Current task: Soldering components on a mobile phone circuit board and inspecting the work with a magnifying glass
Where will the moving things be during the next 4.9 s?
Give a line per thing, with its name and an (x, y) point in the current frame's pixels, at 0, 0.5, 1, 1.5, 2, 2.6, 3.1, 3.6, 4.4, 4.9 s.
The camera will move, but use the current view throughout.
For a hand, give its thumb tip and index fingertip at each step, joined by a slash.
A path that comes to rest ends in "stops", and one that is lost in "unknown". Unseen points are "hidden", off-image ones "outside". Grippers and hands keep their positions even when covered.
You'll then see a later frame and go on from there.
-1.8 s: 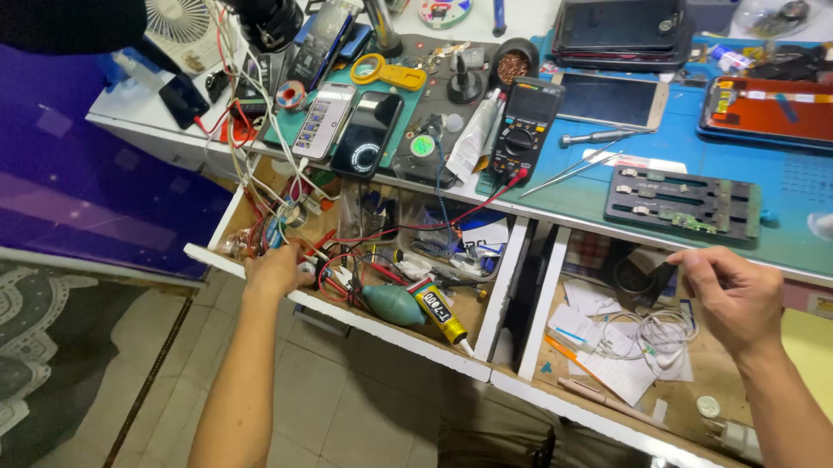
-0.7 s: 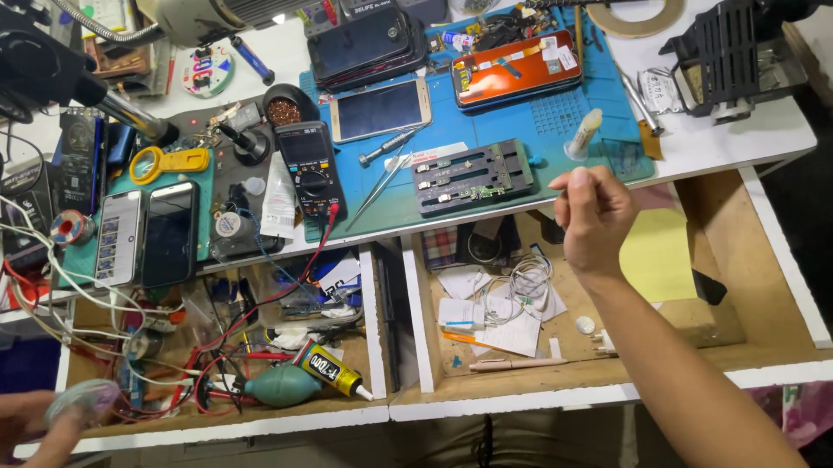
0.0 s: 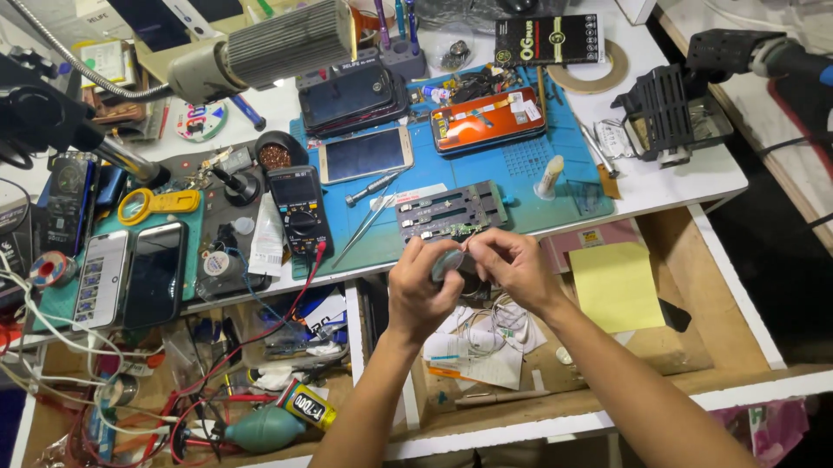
small round spool of desoldering wick: (446, 264) (448, 278) (463, 295) (443, 277) (446, 278) hidden hidden hidden hidden hidden
left hand: (450, 265)/(457, 248) (453, 281)/(464, 270) (477, 266)/(481, 278) (447, 253)/(450, 255) (460, 261)/(467, 255) (447, 253)/(447, 246) (444, 251)/(448, 248) stops
right hand: (470, 244)/(463, 253) (465, 252)/(467, 259) (474, 241)/(472, 242) (471, 262)/(463, 250) (473, 243)/(473, 256) (453, 260)/(451, 268) (458, 257)/(448, 255) stops

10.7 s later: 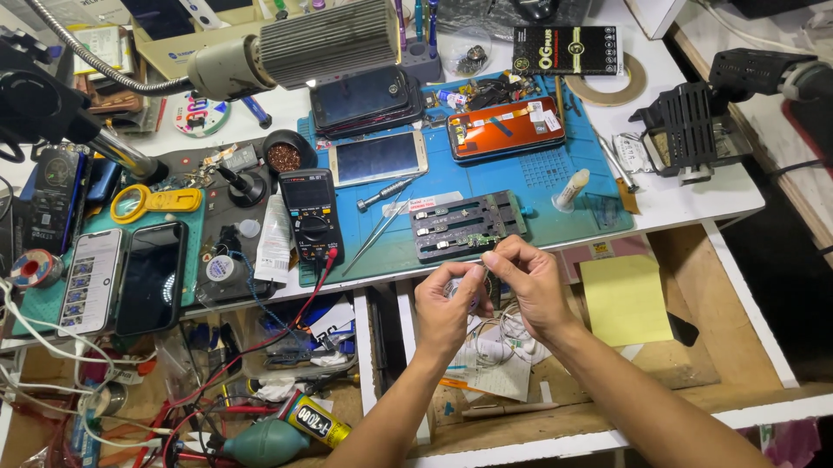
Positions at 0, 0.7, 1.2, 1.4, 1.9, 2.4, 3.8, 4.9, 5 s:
small round spool of desoldering wick: (461, 292) (463, 295) (479, 308) (472, 303) (465, 301) (437, 286) (452, 282) stops
blue-handled soldering iron: (815, 81) (815, 81) outside outside outside (663, 241) (577, 224) (567, 222) (566, 221)
left hand: (478, 269)/(483, 271) (485, 276)/(486, 283) (509, 293)/(509, 303) (502, 290)/(503, 299) (494, 286)/(496, 287) (469, 263)/(473, 263) (475, 264)/(475, 277) stops
right hand: (485, 256)/(488, 267) (554, 245)/(550, 239) outside outside outside (650, 230)/(653, 211) (593, 252)/(591, 252) (583, 250)/(580, 254) (582, 249)/(580, 254)

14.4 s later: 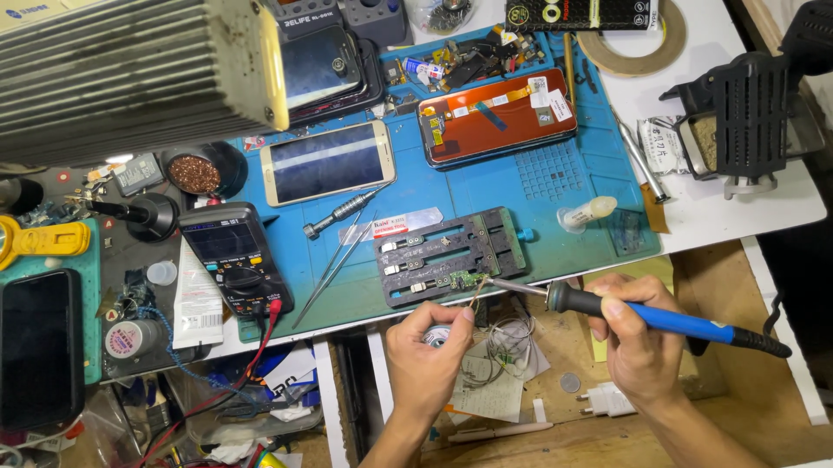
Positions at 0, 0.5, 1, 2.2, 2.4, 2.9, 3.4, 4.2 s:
left hand: (467, 311)/(468, 325) (463, 309)/(465, 326) (462, 310)/(464, 325) (459, 312)/(456, 334) stops

